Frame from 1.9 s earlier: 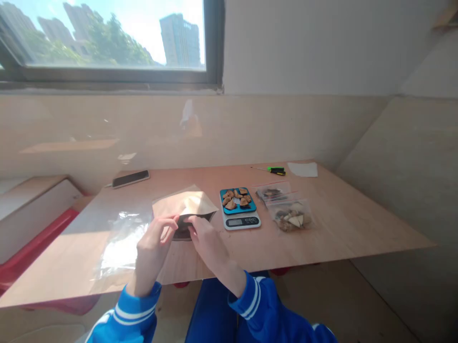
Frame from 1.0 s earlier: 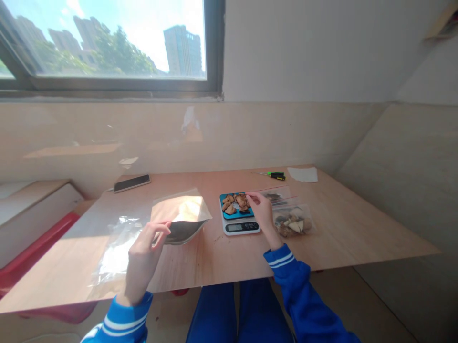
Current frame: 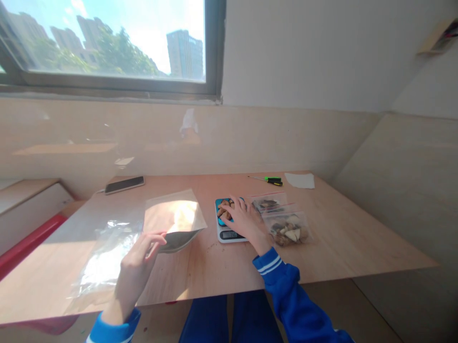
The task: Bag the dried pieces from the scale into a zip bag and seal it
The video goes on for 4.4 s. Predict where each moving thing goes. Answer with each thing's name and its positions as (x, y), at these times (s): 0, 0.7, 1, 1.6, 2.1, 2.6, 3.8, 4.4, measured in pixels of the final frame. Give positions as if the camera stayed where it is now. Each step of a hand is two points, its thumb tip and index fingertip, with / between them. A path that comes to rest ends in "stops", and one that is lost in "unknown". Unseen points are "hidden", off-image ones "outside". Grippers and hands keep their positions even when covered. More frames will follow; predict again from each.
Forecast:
dried brown slice: (225, 215) (227, 214) (261, 233) (263, 245) (263, 246) (265, 249) (274, 255) (274, 255)
left hand: (160, 245)/(165, 246) (160, 244)/(164, 246) (159, 245)/(164, 246) (165, 235)/(173, 237) (162, 248)/(166, 246) (129, 289)/(132, 284) (129, 275)/(133, 266) (125, 278)/(129, 270)
right hand: (225, 217)/(221, 207) (225, 216)/(226, 212) (259, 235)/(260, 232) (268, 242)/(266, 242) (270, 243)/(266, 245) (263, 248)/(261, 243) (285, 315)/(275, 307) (260, 259)/(251, 258)

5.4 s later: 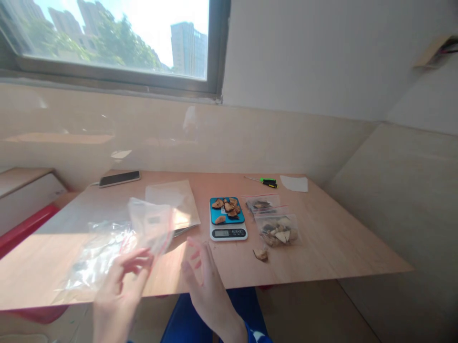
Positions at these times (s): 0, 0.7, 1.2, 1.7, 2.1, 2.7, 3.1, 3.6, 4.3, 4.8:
clear zip bag: (151, 228) (199, 254) (201, 246) (204, 234) (208, 235) (218, 223) (210, 226) (204, 221) (196, 225) (199, 224)
handful of dried slices: (232, 211) (232, 211) (232, 211) (227, 211) (232, 209) (240, 190) (216, 207) (204, 216) (195, 224) (200, 223)
handful of dried slices: (231, 203) (231, 203) (231, 203) (231, 203) (231, 203) (231, 203) (231, 203) (230, 203) (229, 203) (232, 189)
left hand: (149, 263)/(144, 254) (187, 267)/(199, 254) (177, 248)/(176, 237) (191, 238)/(188, 229) (195, 237)/(194, 228) (207, 224)/(206, 215) (200, 218)/(200, 211) (190, 220)/(190, 212) (182, 221)/(188, 211) (188, 218)/(194, 209)
right hand: (186, 266)/(185, 245) (200, 258)/(189, 268) (227, 228)/(216, 239) (221, 218)/(221, 205) (233, 209)/(225, 200) (238, 191)/(238, 177) (209, 212)/(203, 196) (215, 197)/(208, 182) (230, 207)/(224, 196) (234, 190)/(233, 180)

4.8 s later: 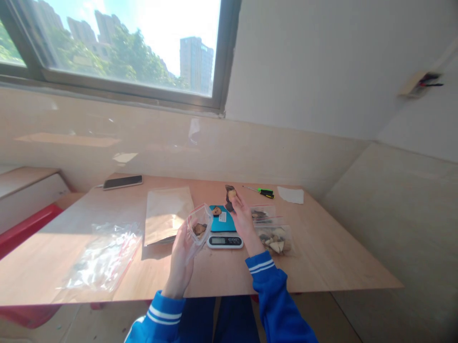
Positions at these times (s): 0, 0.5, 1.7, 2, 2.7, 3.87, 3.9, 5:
clear zip bag: (198, 230) (200, 232) (197, 234) (200, 241) (205, 248) (210, 254) (212, 254) (203, 271)
handful of dried slices: (199, 229) (199, 232) (196, 234) (200, 238) (204, 243) (207, 256) (208, 256) (197, 274)
handful of dried slices: (230, 198) (209, 216) (199, 229) (204, 233) (208, 238) (214, 255) (215, 255) (206, 274)
dried brown slice: (216, 212) hidden (199, 224) (203, 228) hidden hidden hidden hidden
left hand: (188, 223)/(194, 215) (190, 224)/(191, 217) (188, 231)/(190, 219) (190, 232)/(198, 222) (192, 247)/(191, 248) (175, 239)/(195, 239) (179, 244)/(197, 240) (170, 246)/(173, 237)
right hand: (232, 199)/(231, 189) (204, 221)/(194, 215) (215, 212)/(210, 201) (220, 221)/(215, 214) (220, 234)/(219, 237) (234, 247)/(234, 247) (236, 247)/(235, 247) (232, 256)/(223, 254)

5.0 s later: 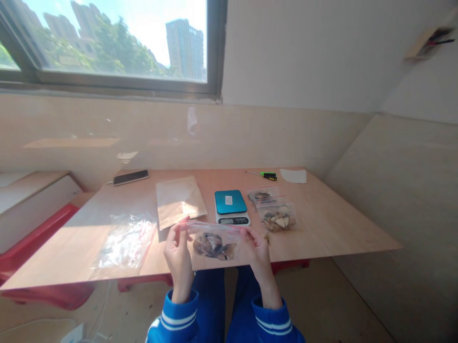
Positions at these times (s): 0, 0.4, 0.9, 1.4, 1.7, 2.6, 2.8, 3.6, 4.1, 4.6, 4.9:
handful of dried slices: (212, 246) (215, 249) (210, 249) (210, 251) (210, 250) (214, 248) (215, 248) (216, 252) (210, 250) (215, 255) (218, 251)
handful of dried slices: (219, 246) (222, 249) (218, 249) (218, 251) (218, 249) (222, 247) (224, 246) (224, 251) (218, 250) (223, 254) (226, 251)
left hand: (184, 225)/(186, 219) (189, 228)/(191, 230) (184, 229)/(185, 230) (183, 230)/(184, 233) (180, 228)/(186, 233) (191, 233)/(190, 234) (191, 233)/(191, 233) (190, 236)/(191, 237) (187, 235)/(187, 231) (190, 236)/(188, 236) (193, 236)/(193, 234)
right hand: (241, 229)/(233, 230) (247, 229)/(241, 229) (243, 231)/(236, 229) (245, 231)/(241, 234) (239, 229)/(236, 230) (243, 227)/(239, 228) (245, 227)/(239, 228) (246, 230)/(244, 232) (232, 235)/(230, 233) (238, 239)/(237, 240) (241, 238)/(240, 240)

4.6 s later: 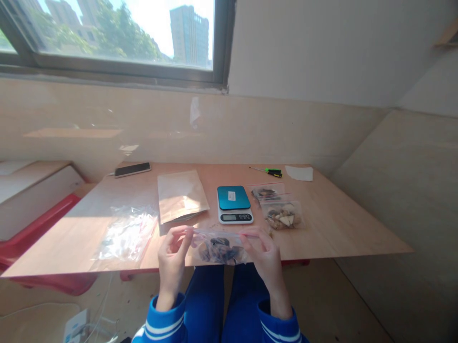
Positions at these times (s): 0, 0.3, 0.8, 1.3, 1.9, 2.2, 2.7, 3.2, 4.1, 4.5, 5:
clear zip bag: (221, 247) (224, 245) (219, 246) (218, 249) (218, 253) (219, 254) (219, 255) (218, 254) (214, 255) stops
handful of dried slices: (217, 252) (220, 248) (216, 250) (216, 254) (217, 259) (217, 259) (218, 260) (218, 257) (214, 259) stops
handful of dried slices: (225, 252) (229, 248) (222, 250) (222, 254) (221, 259) (222, 259) (222, 259) hidden hidden hidden (217, 258)
left hand: (191, 231)/(190, 231) (195, 231)/(195, 229) (206, 238)/(206, 236) (211, 237)/(210, 234) (212, 241)/(211, 238) (213, 244)/(212, 241) (214, 244)/(214, 240) (214, 242)/(213, 240) (208, 243)/(208, 238) (208, 242)/(206, 241) (205, 244)/(204, 234)
right hand: (242, 236)/(241, 238) (245, 235)/(243, 237) (228, 238)/(225, 229) (223, 236)/(221, 239) (222, 240)/(220, 243) (221, 242)/(219, 242) (223, 241)/(221, 243) (221, 237)/(218, 241) (215, 240)/(214, 241) (214, 240)/(212, 239) (220, 237)/(217, 239)

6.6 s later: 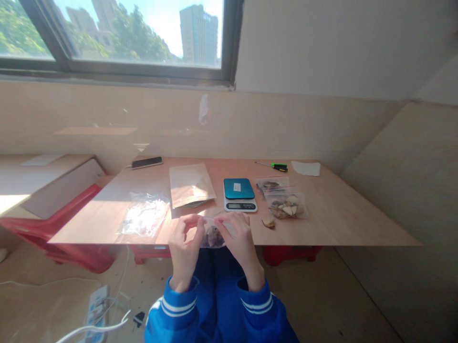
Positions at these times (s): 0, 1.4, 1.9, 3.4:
clear zip bag: (212, 233) (214, 231) (215, 233) (226, 229)
handful of dried slices: (212, 236) (213, 236) (214, 238) (225, 231)
handful of dried slices: (217, 236) (218, 236) (218, 238) (235, 232)
left hand: (201, 221)/(200, 222) (210, 223)/(210, 221) (213, 223)/(212, 220) (209, 217)/(210, 216)
right hand: (217, 221)/(216, 223) (218, 221)/(217, 224) (218, 222)/(217, 224) (246, 217)/(243, 217)

